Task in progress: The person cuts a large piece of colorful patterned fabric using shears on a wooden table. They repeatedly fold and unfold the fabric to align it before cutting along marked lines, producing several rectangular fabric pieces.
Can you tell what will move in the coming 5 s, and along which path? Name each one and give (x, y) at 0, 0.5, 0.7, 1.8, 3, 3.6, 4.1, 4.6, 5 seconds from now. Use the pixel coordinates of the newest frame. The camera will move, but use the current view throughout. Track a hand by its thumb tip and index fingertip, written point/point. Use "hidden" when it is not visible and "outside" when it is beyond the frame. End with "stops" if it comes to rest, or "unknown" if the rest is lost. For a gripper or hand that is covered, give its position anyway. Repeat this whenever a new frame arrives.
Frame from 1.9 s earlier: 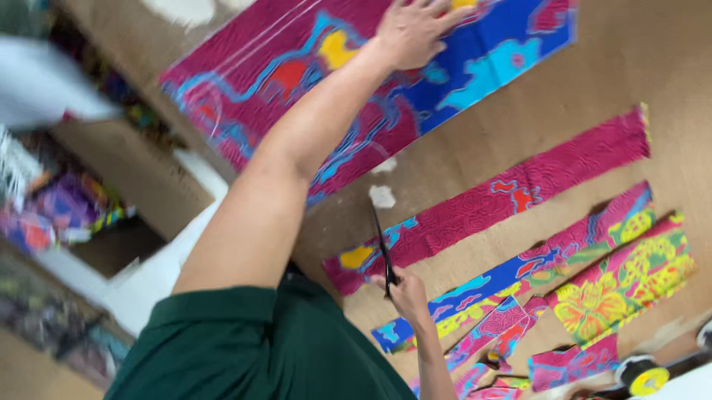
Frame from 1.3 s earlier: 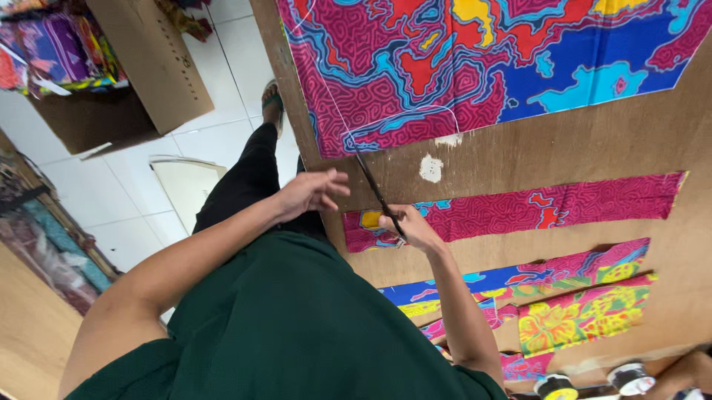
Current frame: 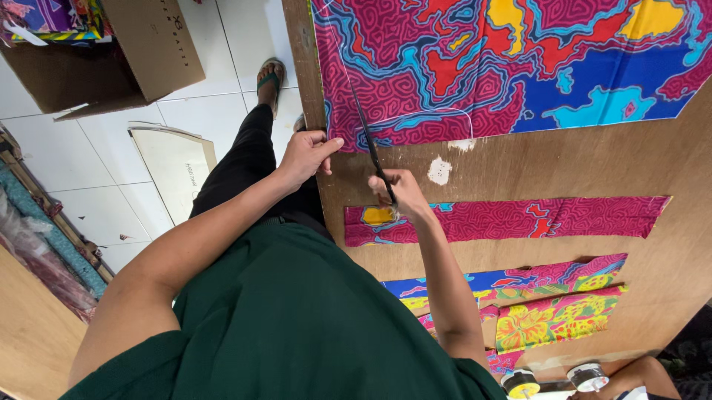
black shears: (373, 153) (367, 135) (364, 122) (348, 170) (299, 80) (299, 77) (311, 79) (331, 76) (356, 66)
narrow patterned fabric offcut: (339, 106) (339, 100) (340, 99) (288, 29) (318, 19) (318, 16) (316, 12) stops
left hand: (340, 142)/(332, 157) (341, 143)/(335, 158) (341, 143)/(335, 158) (230, 68)/(224, 50) outside outside outside outside outside
right hand: (368, 182)/(378, 194) (361, 157)/(370, 174) (358, 143)/(366, 161) (333, 191)/(342, 203) (271, 90)/(261, 104) (271, 88)/(261, 104) (283, 91)/(278, 112) (308, 96)/(307, 113) (339, 94)/(342, 111)

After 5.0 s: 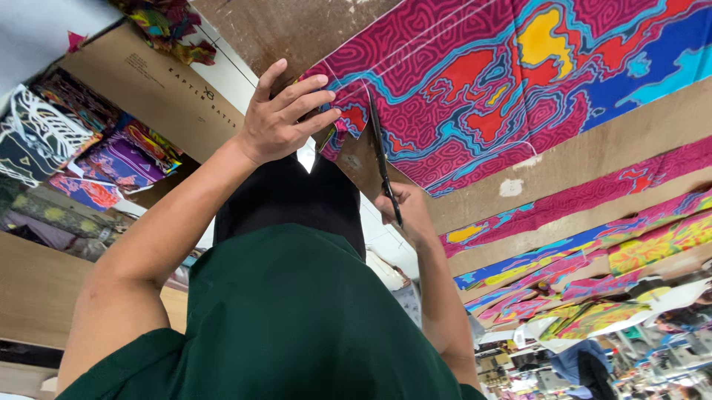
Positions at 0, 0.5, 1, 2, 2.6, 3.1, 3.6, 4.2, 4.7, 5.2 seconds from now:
black shears: (382, 162) (392, 150) (398, 162) (365, 132) (376, 178) (368, 212) (357, 207) (350, 203) (350, 227) (400, 215)
narrow patterned fabric offcut: (337, 138) (333, 135) (334, 133) (324, 130) (109, 90) hidden hidden hidden hidden hidden
left hand: (321, 108)/(337, 114) (324, 110)/(335, 113) (329, 111)/(334, 112) (324, 110)/(327, 112) (156, 139)/(150, 123) (367, 197)/(365, 189) (378, 172)/(371, 175) (387, 171)/(377, 174) (403, 194)/(418, 190) (415, 194)/(424, 197)
right hand: (374, 201)/(380, 207) (389, 191)/(399, 196) (398, 202)/(407, 203) (365, 173)/(385, 179) (367, 214)/(375, 220) (347, 244)/(345, 249) (341, 232)/(326, 234) (335, 229)/(317, 235) (335, 250)/(325, 252) (392, 243)/(392, 247)

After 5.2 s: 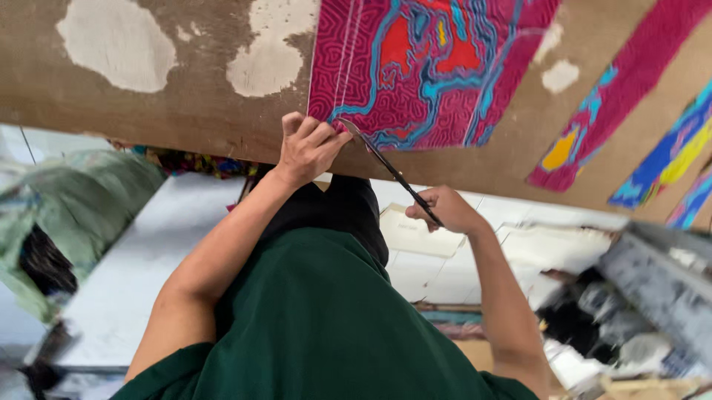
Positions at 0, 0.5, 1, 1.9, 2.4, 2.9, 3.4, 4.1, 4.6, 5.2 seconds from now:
black shears: (397, 176) (395, 129) (417, 147) (431, 192) (422, 178) (423, 182) (429, 158) (440, 115) (438, 91) (434, 61)
large magenta and blue patterned fabric: (423, 61) (423, 61) (423, 61) (425, 27) (409, 18) stops
tiny magenta fabric scrap: (339, 127) (331, 108) (333, 127) hidden hidden hidden hidden hidden hidden hidden
left hand: (343, 138)/(349, 133) (335, 120)/(340, 116) (328, 144)/(336, 139) (394, 120)/(398, 116) (441, 85)/(458, 49) (451, 79)/(467, 39) (448, 72)/(469, 29) (459, 53)/(484, 8) (485, 10)/outside (487, 7)/outside
right hand: (407, 212)/(419, 218) (410, 158)/(432, 162) (429, 181)/(445, 182) (421, 214)/(419, 219) (416, 206)/(417, 219) (414, 206)/(414, 219) (419, 175)/(419, 194) (429, 127)/(419, 152) (421, 107)/(410, 134) (413, 65)/(396, 83)

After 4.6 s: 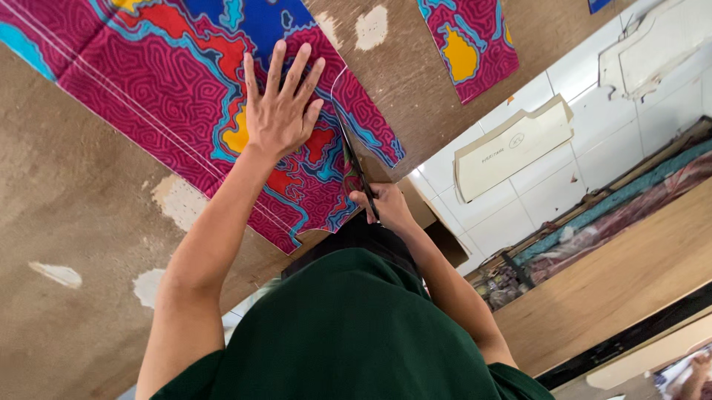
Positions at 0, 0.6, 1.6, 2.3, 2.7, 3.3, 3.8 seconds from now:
black shears: (356, 164) (332, 150) (318, 121) (333, 131) (336, 182) (318, 172) (258, 19)
short magenta and blue fabric offcut: (367, 117) (367, 117) (367, 117) (367, 117) (262, 142) hidden hidden
left hand: (321, 100)/(321, 60) (321, 95)/(321, 53) (322, 85)/(323, 47) (316, 84)/(319, 60) (297, 165)/(282, 140) (350, 212)/(344, 208) (271, 262)/(278, 248)
right hand: (351, 194)/(366, 209) (317, 176)/(322, 191) (294, 142)/(290, 163) (308, 151)/(300, 168) (331, 226)/(332, 232) (342, 200)/(347, 188) (268, 83)/(308, 59)

